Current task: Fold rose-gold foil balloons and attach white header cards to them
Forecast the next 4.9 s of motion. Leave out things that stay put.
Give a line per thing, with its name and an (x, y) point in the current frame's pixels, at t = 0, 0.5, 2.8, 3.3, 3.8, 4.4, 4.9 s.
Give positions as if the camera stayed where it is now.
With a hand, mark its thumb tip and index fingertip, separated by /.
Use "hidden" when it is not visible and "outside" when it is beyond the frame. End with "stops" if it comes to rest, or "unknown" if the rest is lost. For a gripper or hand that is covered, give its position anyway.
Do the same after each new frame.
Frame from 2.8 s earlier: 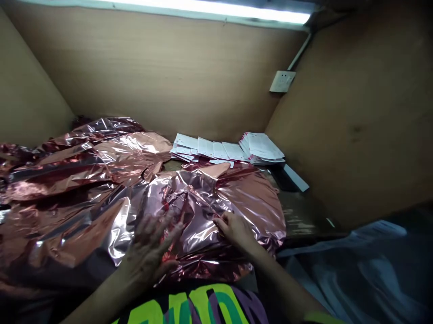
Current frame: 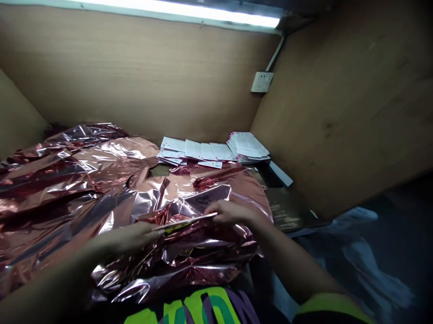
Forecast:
rose-gold foil balloon: (181, 236) (176, 222) (186, 233) (185, 237) (187, 235) (184, 226) (190, 232)
left hand: (165, 231)/(169, 233) (158, 216)/(147, 223) (171, 235)/(180, 216) (179, 243)/(186, 231) (173, 244)/(181, 240) (174, 232)/(170, 249) (180, 241)/(186, 234)
right hand: (210, 225)/(208, 226) (204, 202)/(205, 206) (180, 202)/(182, 203) (201, 247)/(185, 229) (198, 246)/(195, 242) (191, 253)/(186, 222) (199, 237)/(193, 233)

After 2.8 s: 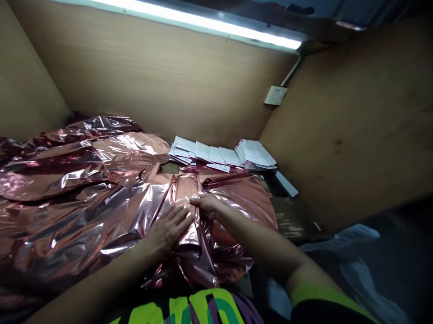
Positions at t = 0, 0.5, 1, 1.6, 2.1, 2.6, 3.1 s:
rose-gold foil balloon: (194, 229) (194, 232) (196, 230) (192, 222) (199, 228) (195, 212) (191, 214)
left hand: (180, 229)/(190, 212) (188, 237)/(196, 226) (182, 237)/(190, 235) (183, 227)/(178, 242) (189, 235)/(194, 229) (191, 208)/(182, 203) (194, 202)/(188, 214)
right hand: (190, 199)/(191, 200) (208, 243)/(195, 224) (207, 242)/(203, 238) (198, 248)/(195, 219) (207, 234)/(201, 230) (206, 216)/(204, 201) (189, 220)/(193, 203)

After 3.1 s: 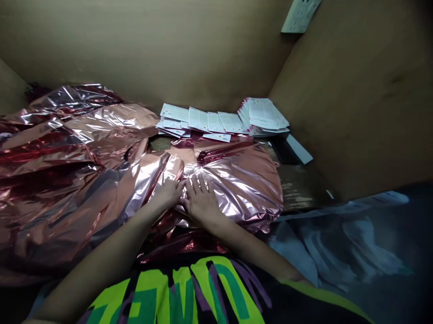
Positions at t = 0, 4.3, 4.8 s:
rose-gold foil balloon: (184, 193) (165, 202) hidden
right hand: (182, 200)/(187, 181) (143, 241)/(137, 199) (143, 257)/(145, 198)

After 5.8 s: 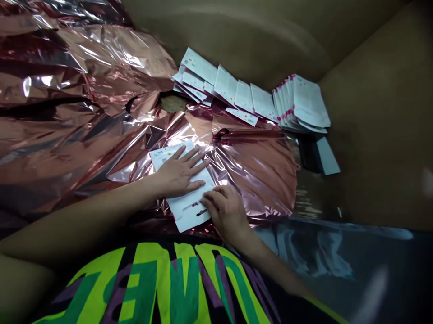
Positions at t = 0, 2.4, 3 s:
white printed card sleeve: (184, 184) (190, 185) (185, 170)
left hand: (202, 182)/(209, 161) (204, 193)/(209, 174) (172, 198)/(179, 192)

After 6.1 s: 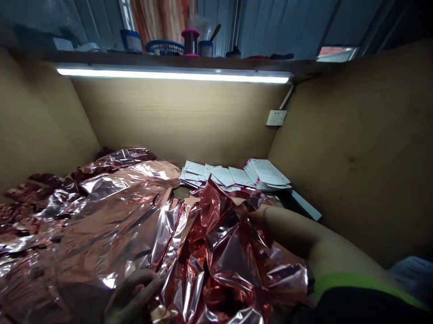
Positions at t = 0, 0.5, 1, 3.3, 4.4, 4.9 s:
rose-gold foil balloon: (213, 252) (213, 255) (201, 257) hidden (206, 223) (163, 250)
left hand: (155, 303)/(159, 281) (150, 279)/(159, 267) (138, 305)/(151, 286) unknown

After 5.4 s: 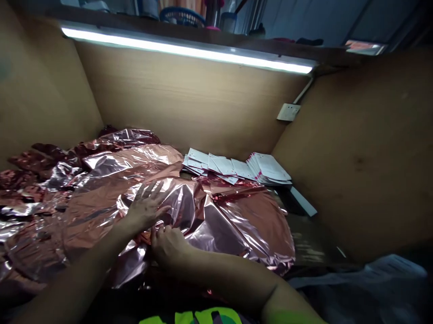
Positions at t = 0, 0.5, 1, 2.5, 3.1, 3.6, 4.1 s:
rose-gold foil balloon: (162, 225) (182, 232) (185, 231) (195, 229) (201, 236) (203, 239) (199, 240)
left hand: (161, 206)/(163, 188) (156, 212)/(151, 197) (170, 268)/(184, 242) (174, 262)/(173, 237) (173, 237)/(176, 242) (178, 261)/(191, 240) (178, 228)/(167, 236)
right hand: (154, 252)/(156, 243) (222, 214)/(224, 211) (211, 213)/(200, 203) (230, 236)/(234, 247) (234, 236)/(237, 243) (230, 238)/(230, 227) (229, 225)/(231, 231)

